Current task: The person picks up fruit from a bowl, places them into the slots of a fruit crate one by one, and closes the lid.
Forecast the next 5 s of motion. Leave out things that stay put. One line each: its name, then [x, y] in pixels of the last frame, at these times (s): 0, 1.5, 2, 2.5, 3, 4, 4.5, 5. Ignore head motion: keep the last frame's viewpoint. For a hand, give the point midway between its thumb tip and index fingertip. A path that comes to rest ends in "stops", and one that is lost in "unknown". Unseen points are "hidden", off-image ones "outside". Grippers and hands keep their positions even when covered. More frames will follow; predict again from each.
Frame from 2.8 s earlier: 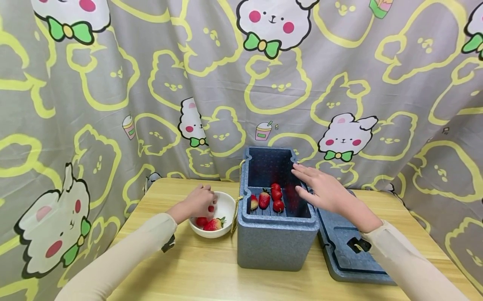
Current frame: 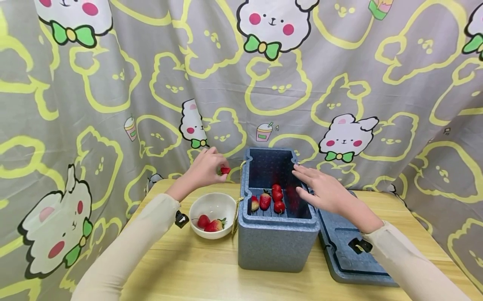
small red strawberry: [225, 171] [264, 164] [282, 191] stops
large strawberry with pale yellow top: [214, 226] [214, 226] [214, 226] [214, 226] [214, 226] [214, 226] [218, 220] [220, 218]
left hand: [226, 173] [269, 167] [265, 166] [251, 167] [231, 183] [218, 224] [218, 222] [220, 221]

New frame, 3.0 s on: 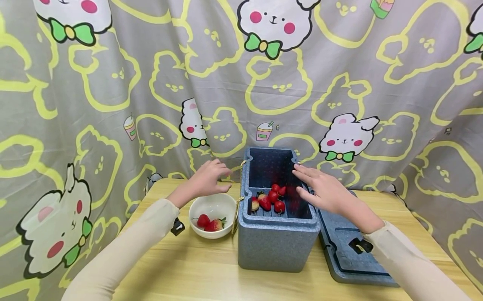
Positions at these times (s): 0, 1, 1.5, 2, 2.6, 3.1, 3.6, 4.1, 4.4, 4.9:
large strawberry with pale yellow top: [214, 226] [214, 226] [218, 220] [220, 217] [220, 215] [219, 207] [220, 193] [223, 176] [227, 165] [247, 152]
left hand: [232, 183] [218, 224] [218, 221] [220, 221] [221, 219] [221, 211] [220, 196] [225, 177] [230, 167] [250, 153]

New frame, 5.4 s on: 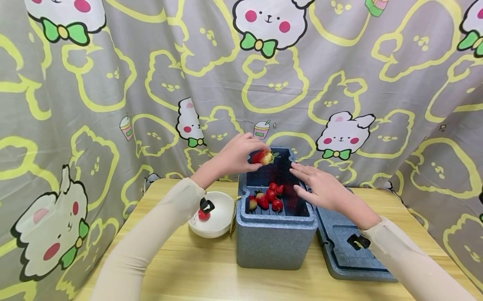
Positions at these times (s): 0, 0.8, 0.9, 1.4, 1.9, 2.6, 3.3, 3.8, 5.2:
large strawberry with pale yellow top: [263, 157] [261, 199] stops
all-red strawberry: [204, 215] [204, 215] [204, 215] [204, 215] [204, 215] [204, 215] [204, 213] [205, 212] [217, 177]
left hand: [266, 159] [267, 163] [266, 163] [253, 161] [231, 166] [214, 198] [205, 214] [204, 217] [218, 181]

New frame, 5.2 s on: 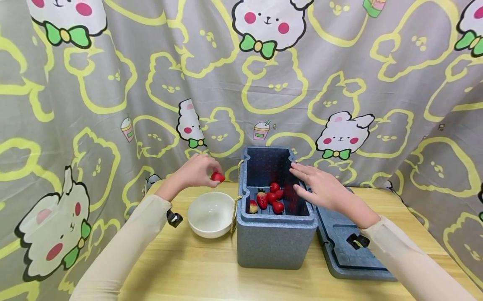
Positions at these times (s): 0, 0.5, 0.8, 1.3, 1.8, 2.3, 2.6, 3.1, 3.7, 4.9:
all-red strawberry: [217, 177] [235, 160] [250, 154] [261, 157] [262, 160] [267, 209] stops
left hand: [219, 181] [236, 162] [251, 157] [263, 160] [264, 162] [263, 162] [262, 162] [258, 163] [262, 153] [347, 212]

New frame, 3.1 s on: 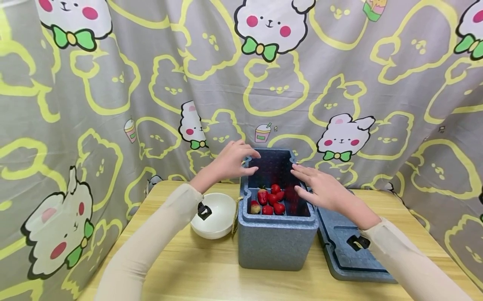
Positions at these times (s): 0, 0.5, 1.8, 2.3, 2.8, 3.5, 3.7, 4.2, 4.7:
blue-gray foam crate lid: [350, 234] [350, 234] [350, 234] [350, 234] [349, 226] [353, 221] [356, 213] [364, 185] [368, 154]
left hand: [259, 164] [264, 154] [348, 213] [336, 225] [335, 229] [340, 226] [343, 220] [353, 198] [347, 171]
right hand: [294, 180] [296, 175] [365, 182] [365, 206] [367, 216] [372, 212] [376, 203] [393, 176] [397, 144]

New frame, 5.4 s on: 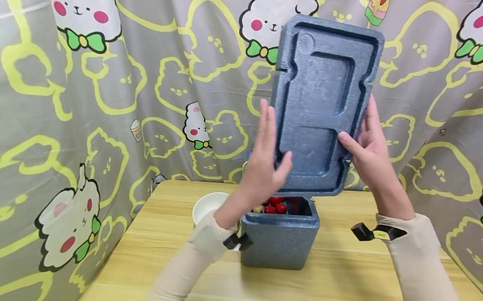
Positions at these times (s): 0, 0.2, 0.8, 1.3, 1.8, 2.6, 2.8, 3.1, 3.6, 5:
blue-gray foam crate lid: [321, 113] [303, 110] [278, 118] [282, 110] [277, 113] [279, 142] [278, 149] [277, 158] [277, 170] [279, 177]
left hand: [282, 131] [261, 121] [240, 119] [238, 120] [233, 117] [244, 132] [245, 138] [246, 152] [246, 168] [254, 166]
right hand: [355, 112] [337, 110] [314, 113] [312, 120] [314, 121] [310, 136] [306, 145] [304, 158] [304, 172] [300, 168]

